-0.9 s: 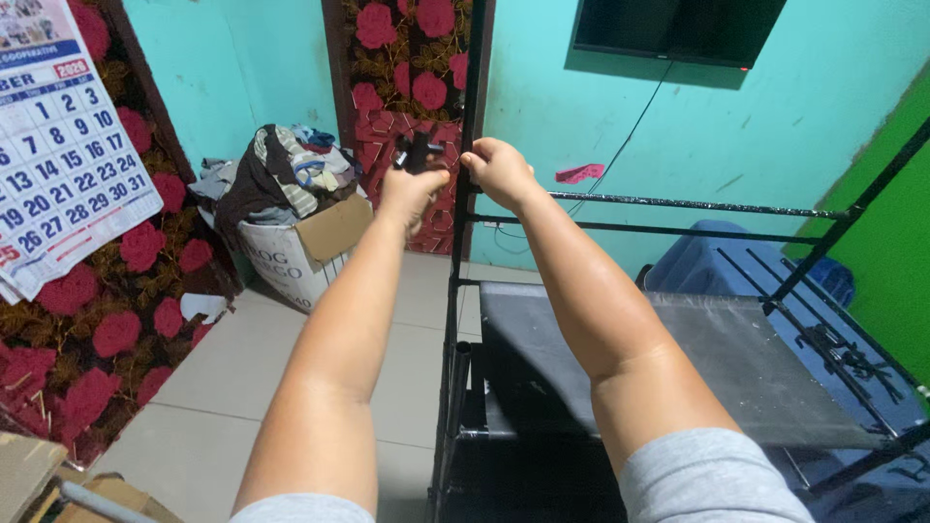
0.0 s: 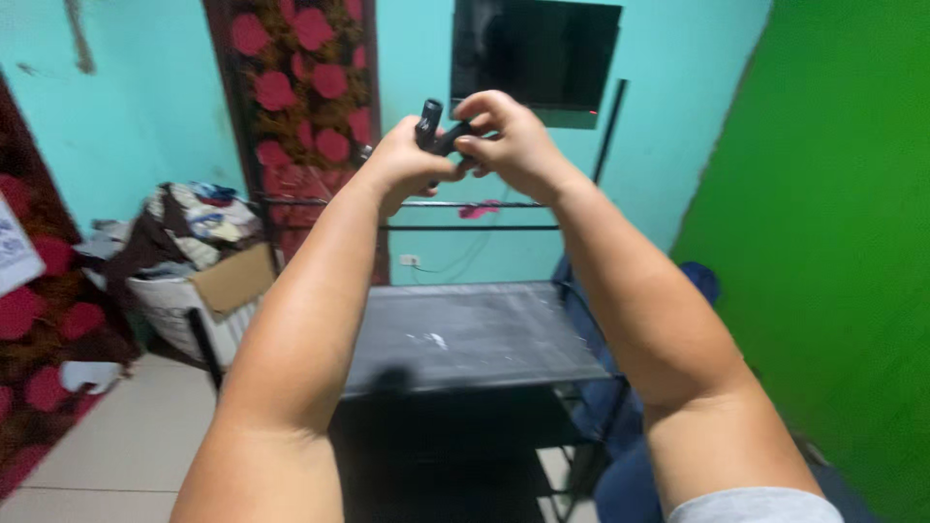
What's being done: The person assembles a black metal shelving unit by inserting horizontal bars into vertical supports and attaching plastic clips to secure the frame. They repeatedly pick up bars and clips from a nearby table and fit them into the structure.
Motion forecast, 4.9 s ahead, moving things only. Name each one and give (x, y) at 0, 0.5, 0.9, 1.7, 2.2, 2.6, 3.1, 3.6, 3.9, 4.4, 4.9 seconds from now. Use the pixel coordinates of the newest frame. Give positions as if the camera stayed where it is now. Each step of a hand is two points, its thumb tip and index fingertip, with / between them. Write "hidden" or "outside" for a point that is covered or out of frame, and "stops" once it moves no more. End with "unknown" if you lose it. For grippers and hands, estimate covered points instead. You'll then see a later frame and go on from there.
black plastic two-prong connector: (427, 128) (596, 182) (597, 188) (612, 218) (646, 248) (725, 313) (705, 441) outside (717, 498) (749, 452) (669, 403)
black plastic two-prong connector: (456, 137) (667, 187) (677, 184) (669, 219) (741, 242) (805, 298) (777, 441) outside outside (837, 461) (740, 425)
left hand: (459, 170)/(442, 139) (609, 191)/(610, 184) (619, 199)/(608, 194) (638, 227)/(624, 211) (685, 254)/(658, 234) (771, 327)/(739, 296) (751, 466)/(726, 429) outside/(717, 519) (746, 517)/(736, 495) (777, 458)/(761, 446) (688, 415)/(674, 399)
right hand: (460, 144)/(460, 117) (697, 191)/(703, 175) (704, 191)/(712, 185) (681, 243)/(669, 225) (749, 272)/(726, 249) (820, 341)/(787, 305) (787, 492)/(767, 443) outside outside (828, 472)/(824, 470) (733, 437)/(732, 437)

